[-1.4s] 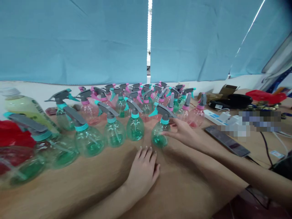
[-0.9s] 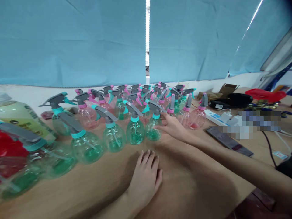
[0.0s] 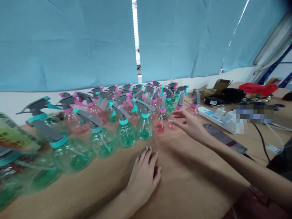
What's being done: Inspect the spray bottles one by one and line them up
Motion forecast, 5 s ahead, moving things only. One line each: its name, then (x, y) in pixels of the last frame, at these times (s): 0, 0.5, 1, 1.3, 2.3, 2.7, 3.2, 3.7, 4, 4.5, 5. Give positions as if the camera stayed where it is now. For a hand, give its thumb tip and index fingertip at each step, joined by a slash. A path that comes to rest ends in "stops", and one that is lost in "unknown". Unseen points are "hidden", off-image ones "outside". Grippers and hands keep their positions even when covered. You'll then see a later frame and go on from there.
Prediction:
pink spray bottle with grey head: (161, 118) (163, 117) (176, 127) (190, 155) (189, 151) (181, 141) (172, 134) (173, 135) stops
left hand: (157, 168)/(157, 154) (164, 161)/(164, 149) (165, 151)/(161, 140) (184, 166)/(169, 138) (183, 168)/(170, 141) (160, 169)/(158, 151) stops
right hand: (171, 121)/(172, 115) (159, 118)/(162, 110) (171, 129)/(171, 122) (191, 160)/(179, 143) (172, 129)/(169, 128) (166, 125)/(162, 128) (166, 121)/(164, 131) (163, 124)/(161, 129) (161, 125)/(157, 124) (160, 126)/(158, 125) (160, 127)/(156, 123)

